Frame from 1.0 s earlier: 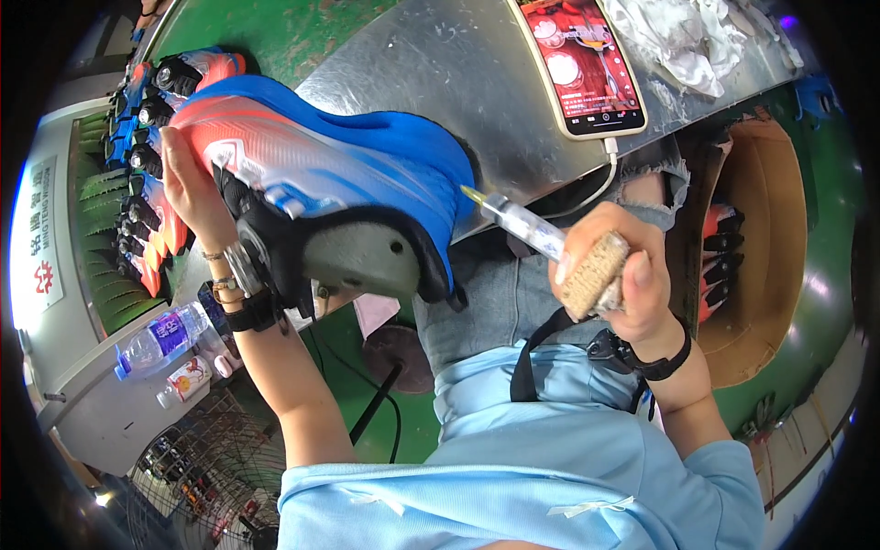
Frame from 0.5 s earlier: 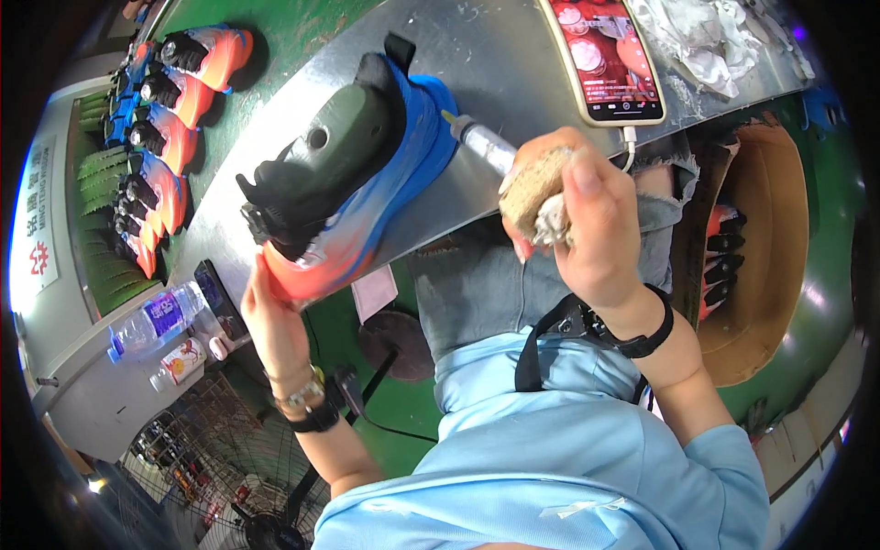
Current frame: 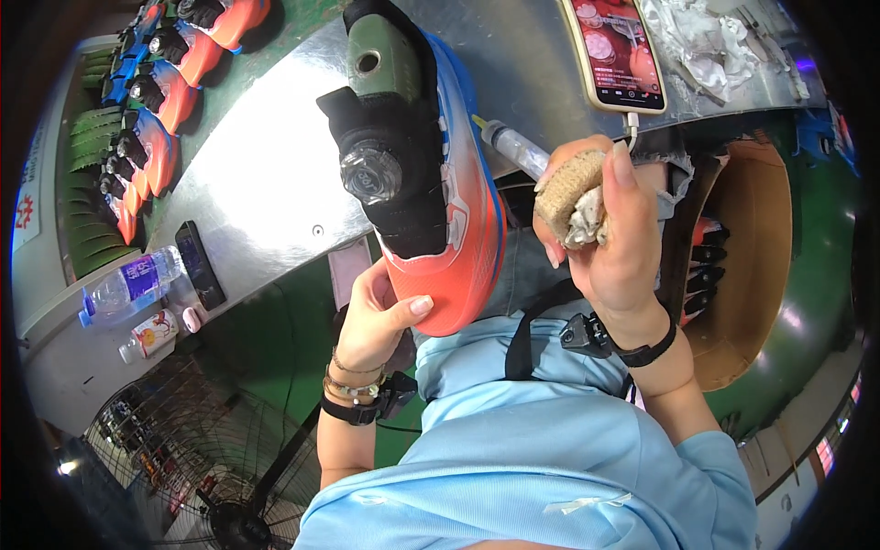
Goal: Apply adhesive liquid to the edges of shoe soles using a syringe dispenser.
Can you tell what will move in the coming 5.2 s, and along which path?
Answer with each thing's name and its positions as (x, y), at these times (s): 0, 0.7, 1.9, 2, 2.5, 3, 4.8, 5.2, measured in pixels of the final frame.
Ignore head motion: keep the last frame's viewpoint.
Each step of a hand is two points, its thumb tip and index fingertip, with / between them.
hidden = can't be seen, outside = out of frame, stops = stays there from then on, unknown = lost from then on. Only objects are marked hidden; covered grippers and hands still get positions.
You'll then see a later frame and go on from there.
coral and blue sneaker: (419, 172) (463, 130) (461, 30) (462, 25) outside outside stops
syringe with padded plunger: (533, 165) (693, 252) (686, 227) (687, 224) (798, 216) (788, 182) hidden hidden
left hand: (426, 301)/(428, 256) (535, 207)/(556, 148) (534, 21)/(573, 46) (532, 21)/(569, 43) outside (281, 11)/outside unknown
right hand: (628, 139)/(548, 174) (821, 326)/(725, 295) (725, 422)/(685, 289) (727, 423)/(685, 288) (829, 318)/(794, 237) (812, 243)/(779, 201) unknown

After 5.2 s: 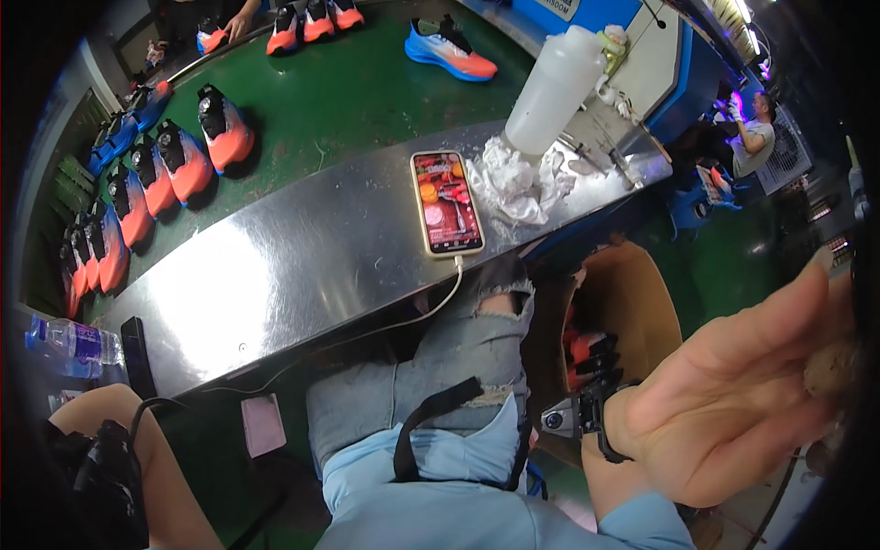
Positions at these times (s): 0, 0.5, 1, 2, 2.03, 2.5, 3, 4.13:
syringe with padded plunger: (842, 323) (846, 289) (648, 225) (553, 207) (555, 203) (536, 178) stops
left hand: (192, 403)/(176, 334) (192, 335)/(154, 233) (177, 340)/(129, 282) (255, 310)/(247, 287) stops

